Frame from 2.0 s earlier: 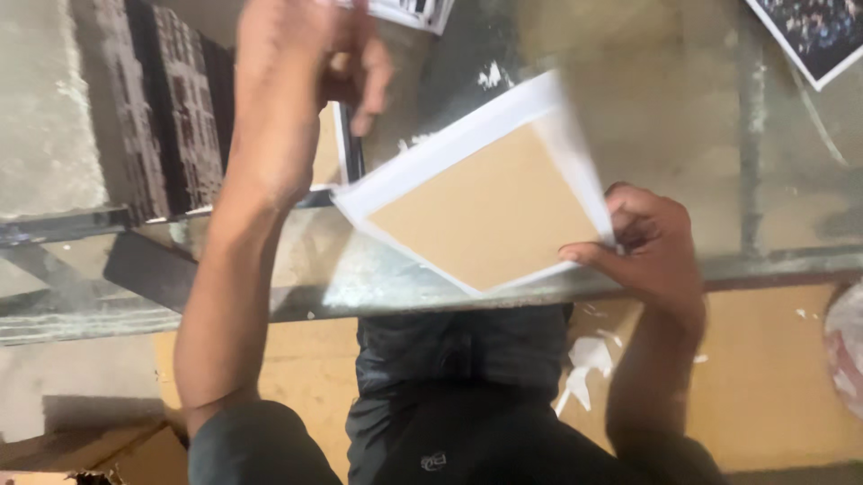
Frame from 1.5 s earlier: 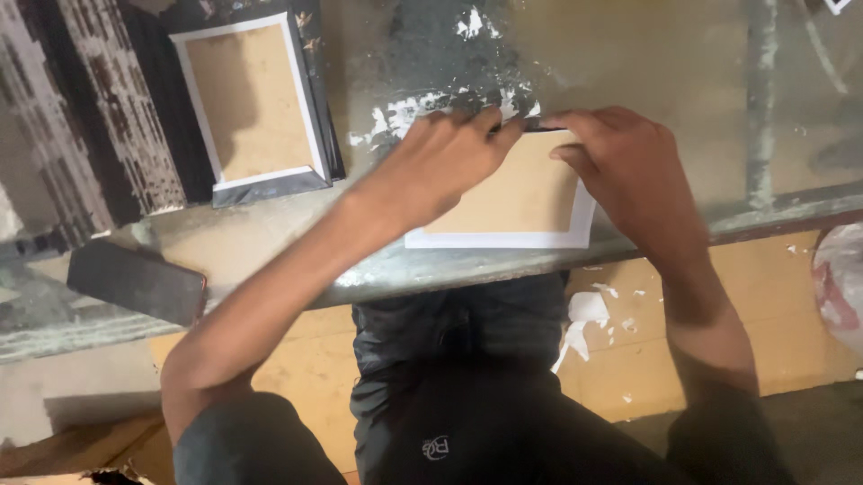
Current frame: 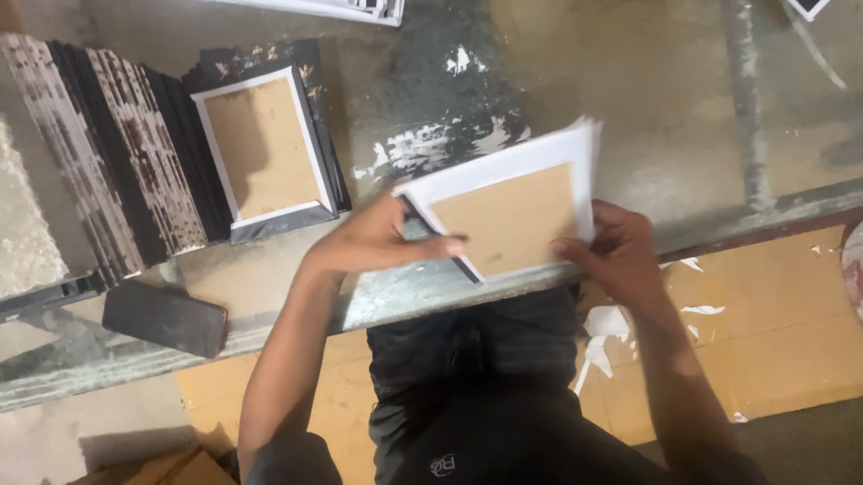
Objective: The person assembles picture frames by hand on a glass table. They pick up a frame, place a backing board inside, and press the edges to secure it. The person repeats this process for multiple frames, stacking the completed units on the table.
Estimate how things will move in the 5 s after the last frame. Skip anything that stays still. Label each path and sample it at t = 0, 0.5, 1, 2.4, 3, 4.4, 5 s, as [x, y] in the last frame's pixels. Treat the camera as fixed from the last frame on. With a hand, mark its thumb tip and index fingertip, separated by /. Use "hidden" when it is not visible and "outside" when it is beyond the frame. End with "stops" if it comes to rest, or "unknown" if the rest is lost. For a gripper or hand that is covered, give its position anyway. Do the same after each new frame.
board with black clock-print cover paper: [504, 213] [512, 192] [495, 205] [516, 229] [517, 219] [497, 214] [481, 228]
left hand: [462, 239]/[473, 193] [444, 200]/[494, 141] [448, 209]/[468, 167] [463, 153]/[491, 172] [478, 159]/[485, 155] [576, 93]/[602, 53] [523, 150]/[494, 146]
right hand: [550, 243]/[560, 209] [542, 171]/[531, 148] [500, 219]/[502, 169] [571, 157]/[551, 173] [549, 164]/[544, 137] [519, 201]/[625, 113] [508, 266]/[601, 175]

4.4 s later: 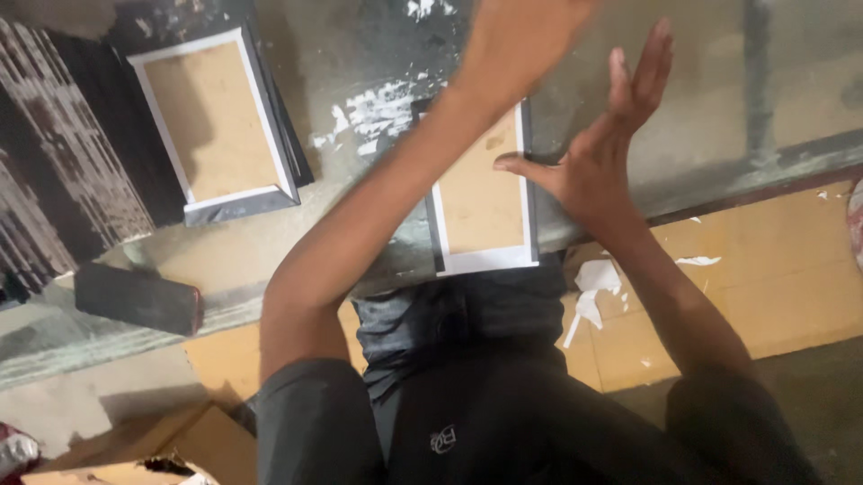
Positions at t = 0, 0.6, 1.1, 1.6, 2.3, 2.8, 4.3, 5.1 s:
board with black clock-print cover paper: [481, 186] [461, 202] [552, 152] [552, 145] [512, 184] [494, 184] [470, 188] [449, 217]
left hand: [571, 44]/outside [504, 116]/[473, 111] [488, 204]/[499, 148] [485, 88]/[522, 103] [442, 101]/[501, 117] [463, 113]/[501, 114] [455, 79]/[457, 51] [478, 173]/[448, 164]
right hand: [507, 169]/[622, 69] [493, 240]/[592, 142] [646, 145]/[609, 114] [678, 74]/[646, 108] [586, 124]/[604, 120] [557, 121]/[569, 111] [476, 193]/[483, 142] [484, 245]/[566, 144]

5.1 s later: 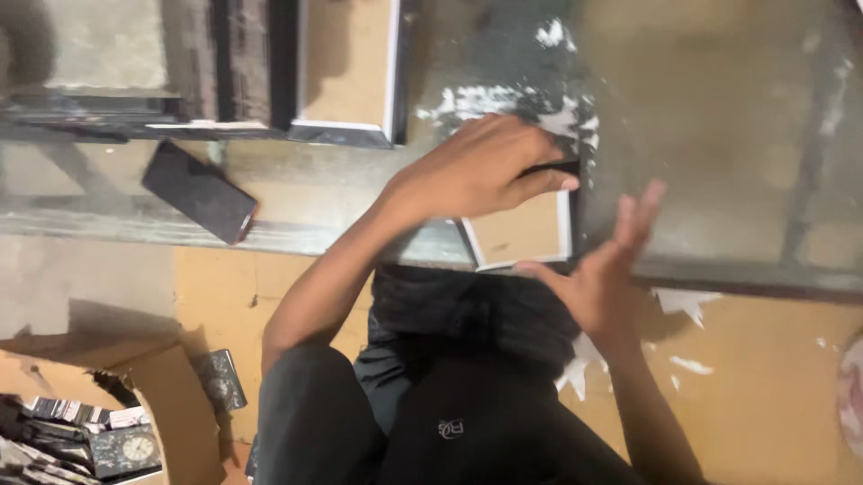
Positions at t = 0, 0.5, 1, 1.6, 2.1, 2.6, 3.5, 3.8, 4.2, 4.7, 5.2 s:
board with black clock-print cover paper: [519, 218] [371, 78] [377, 70] stops
board with black clock-print cover paper: hidden hidden hidden outside outside outside hidden hidden [562, 141] [589, 187] [580, 201]
left hand: [568, 187]/[536, 172] [427, 41]/outside unknown
right hand: [528, 260]/[646, 194] [572, 219]/[667, 181] [592, 215]/[657, 184] [596, 210]/[654, 179] [599, 212]/[655, 182] [598, 214]/[652, 184] [600, 220]/[652, 192] [618, 221]/[683, 196] [633, 216]/[641, 198] [650, 173]/[651, 144] [600, 214]/[656, 152]

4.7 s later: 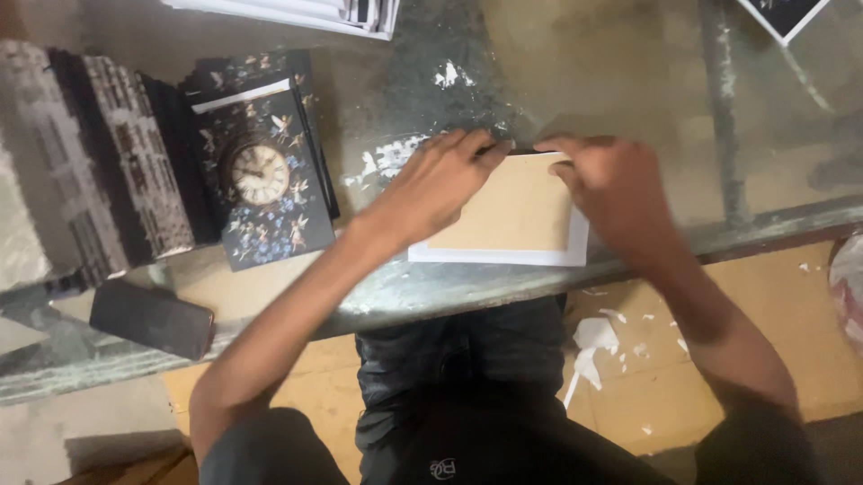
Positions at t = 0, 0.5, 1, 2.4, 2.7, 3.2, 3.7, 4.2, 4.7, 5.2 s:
board with black clock-print cover paper: [504, 205] [503, 219] [488, 211] [499, 230] [493, 233] [494, 234] [517, 230] [517, 226] [513, 223] [497, 259]
left hand: [458, 187]/[500, 153] [448, 213]/[472, 181] [410, 234]/[412, 181] [448, 218]/[482, 183] [448, 241]/[470, 205] [490, 203]/[469, 186] [483, 183]/[501, 180] [471, 147]/[493, 164] [484, 154]/[494, 148] [474, 229]/[493, 202]
right hand: [554, 175]/[545, 150] [526, 223]/[555, 154] [504, 211]/[556, 132] [540, 210]/[526, 191] [493, 253]/[500, 204] [488, 274]/[558, 178] [588, 171]/[565, 173] [599, 154]/[573, 172] [566, 162]/[553, 163] [519, 226]/[528, 199]

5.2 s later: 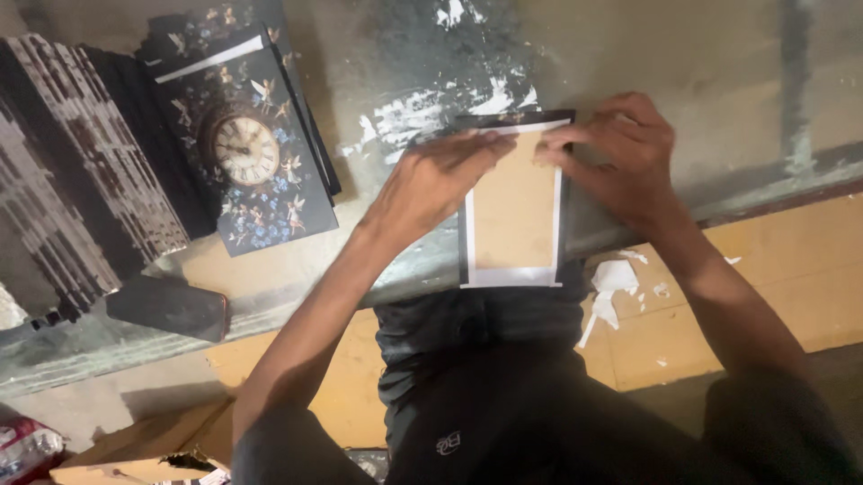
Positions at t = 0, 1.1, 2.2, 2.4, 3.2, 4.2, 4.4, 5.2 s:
board with black clock-print cover paper: [515, 202] [532, 220] [525, 206] [496, 205] [485, 190] [480, 216] [458, 218] [193, 185]
left hand: [488, 169]/[509, 136] [594, 45]/outside [470, 101]/[493, 119] [475, 106]/[493, 103] [476, 149]/[477, 91] [556, 6]/outside unknown
right hand: [539, 161]/[550, 128] [510, 212]/[618, 96] [622, 104]/[607, 109] [597, 114]/[597, 106] [531, 122]/[534, 103] [494, 166]/[551, 78] [487, 157]/[628, 48] [541, 146]/[665, 63]

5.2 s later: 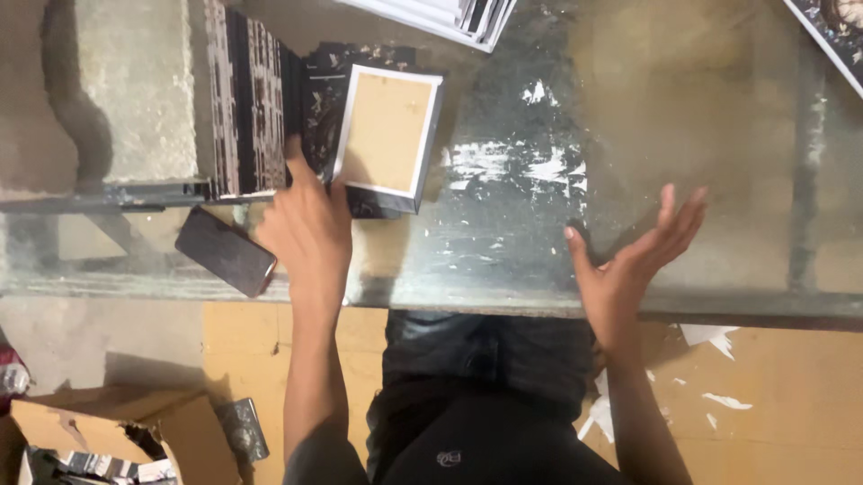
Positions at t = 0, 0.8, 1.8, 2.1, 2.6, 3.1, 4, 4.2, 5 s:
board with black clock-print cover paper: hidden outside outside outside outside outside outside outside [663, 164]
left hand: [340, 172]/[305, 137] [431, 52]/outside [519, 29]/outside outside outside outside outside outside [428, 179]/[553, 143]
right hand: [568, 232]/[671, 193] [593, 238]/[655, 198] [615, 230]/[658, 202] [614, 228]/[649, 202] [612, 228]/[646, 204] [609, 234]/[640, 207] outside outside [630, 204]/[709, 128]

